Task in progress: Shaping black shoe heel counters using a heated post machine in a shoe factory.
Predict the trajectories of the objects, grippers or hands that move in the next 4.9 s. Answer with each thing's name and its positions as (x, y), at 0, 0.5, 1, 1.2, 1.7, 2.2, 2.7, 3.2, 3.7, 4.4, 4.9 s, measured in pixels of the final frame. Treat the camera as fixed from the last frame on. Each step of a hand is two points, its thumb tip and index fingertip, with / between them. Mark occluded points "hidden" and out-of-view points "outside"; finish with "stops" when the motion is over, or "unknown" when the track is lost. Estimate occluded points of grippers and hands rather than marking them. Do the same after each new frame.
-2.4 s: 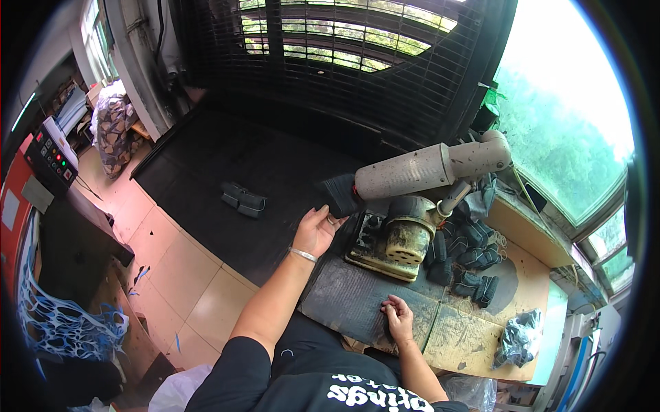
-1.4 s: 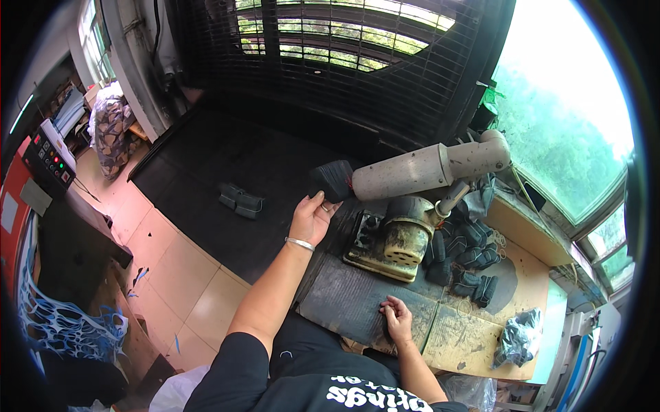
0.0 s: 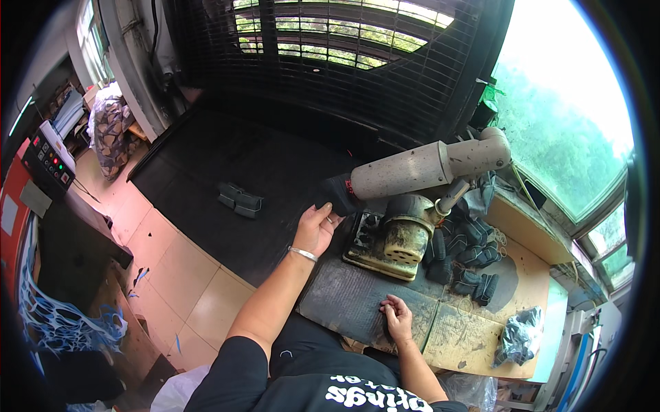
stack of black heel counter pieces: (339, 194) (335, 178) (344, 196) (347, 202) (336, 176) (343, 188) (347, 200) (339, 177) (344, 180) (339, 192) (337, 193)
left hand: (327, 207)/(333, 202) (326, 191)/(331, 187) (333, 209)/(336, 205) (335, 213)/(338, 209) (327, 188)/(332, 187) (336, 200)/(336, 198) (341, 210)/(341, 207) (334, 189)/(334, 188) (338, 190)/(337, 190) (341, 204)/(336, 187) (333, 211)/(328, 190)

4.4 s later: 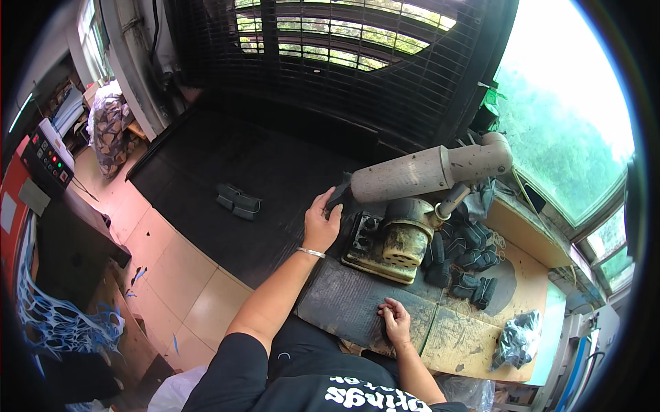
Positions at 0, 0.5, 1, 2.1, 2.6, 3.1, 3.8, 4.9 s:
stack of black heel counter pieces: (339, 195) (337, 196) (340, 205) (354, 277) (361, 308) (363, 299) (363, 293) (349, 282)
left hand: (341, 207)/(336, 190) (333, 214)/(328, 193) (333, 226)/(328, 204) (341, 288)/(350, 265) (352, 315)/(363, 291) (356, 312)/(357, 286) (349, 304)/(350, 282) (335, 299)/(343, 281)
right hand: (385, 309)/(385, 300) (386, 309)/(386, 300) (386, 308)/(386, 300) (393, 309)/(400, 289) (369, 321)/(371, 297) (361, 314)/(377, 289) (367, 312)/(387, 287) (372, 295)/(372, 280)

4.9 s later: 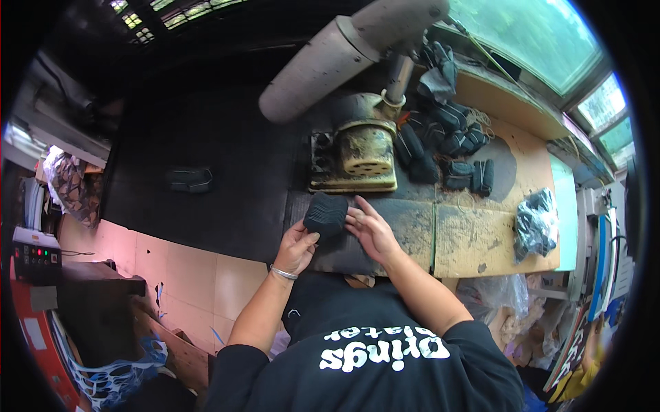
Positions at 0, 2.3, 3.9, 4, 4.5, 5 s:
stack of black heel counter pieces: (326, 214) (275, 122) (271, 130) (269, 133) (280, 134) (273, 141)
left hand: (317, 238)/(320, 216) (285, 142)/(272, 121) (277, 159)/(262, 135) (273, 162)/(259, 139) (281, 157)/(271, 133) (273, 169)/(261, 143)
right hand: (357, 220)/(355, 201) (363, 238)/(362, 217) unknown

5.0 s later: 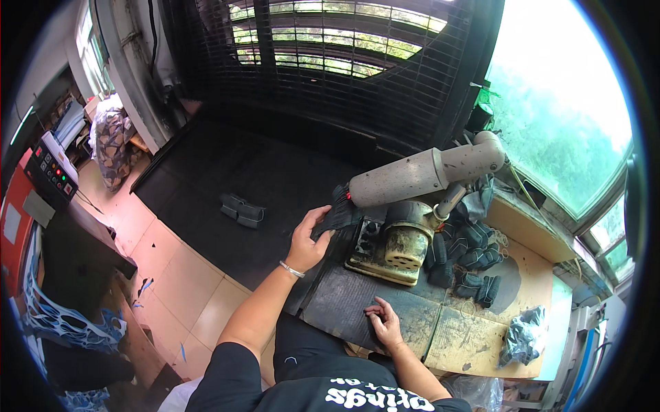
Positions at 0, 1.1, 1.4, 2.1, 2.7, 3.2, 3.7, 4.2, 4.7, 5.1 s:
stack of black heel counter pieces: (338, 211) (355, 220) (351, 220) (336, 214) (361, 220) (343, 227) (342, 249) (339, 244) (341, 249) (330, 241)
left hand: (330, 233)/(329, 209) (345, 232)/(343, 210) (341, 233)/(336, 210) (328, 235)/(321, 211) unknown
right hand: (372, 315)/(375, 299) (372, 237)/(360, 214) (369, 237)/(357, 214) (359, 234)/(341, 211) (377, 236)/(365, 215) (371, 234)/(358, 214) (351, 261)/(356, 244) (348, 263)/(352, 248) (350, 260)/(361, 233) (359, 257)/(364, 245)

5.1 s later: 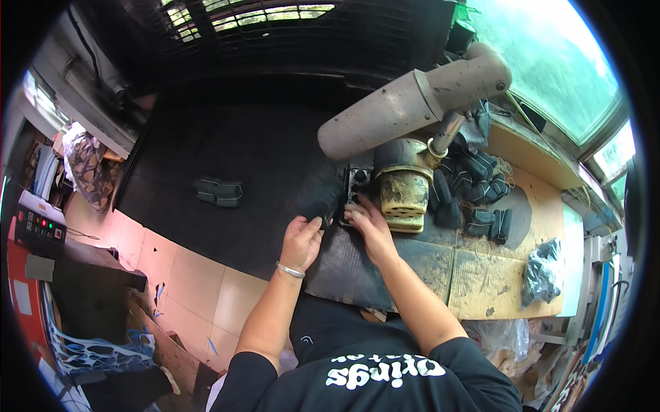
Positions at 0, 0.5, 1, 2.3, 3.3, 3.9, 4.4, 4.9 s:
stack of black heel counter pieces: (318, 204) (309, 152) (316, 154) (305, 163) (304, 169) (306, 159) (324, 148) (323, 147)
left hand: (318, 221)/(320, 216) (313, 170)/(308, 172) (323, 175)/(323, 167) (309, 185)/(309, 169) (301, 193)/(302, 175) (309, 182)/(307, 163) (333, 168)/(324, 142) (331, 169)/(320, 141)
right hand: (354, 215)/(358, 199) (362, 257)/(361, 243) unknown

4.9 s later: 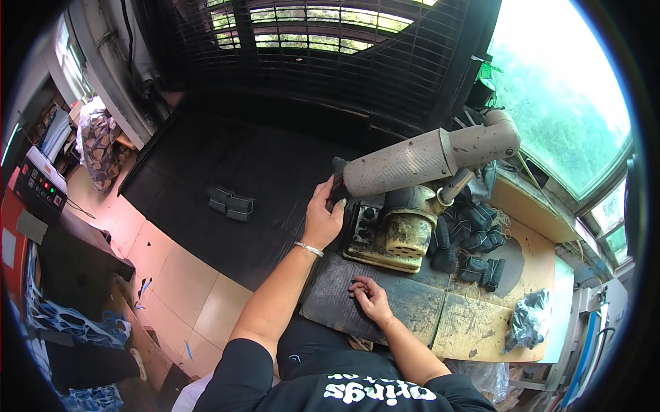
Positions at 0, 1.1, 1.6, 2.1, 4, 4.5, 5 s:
stack of black heel counter pieces: (338, 180) (337, 184) (341, 192) (330, 190) (344, 203) (343, 205) (346, 200)
left hand: (343, 202)/(337, 174) (339, 207)/(334, 178) (346, 209)/(339, 182) (330, 215)/(322, 186) (335, 219)/(336, 193) (333, 219)/(332, 193) (340, 212)/(337, 184)

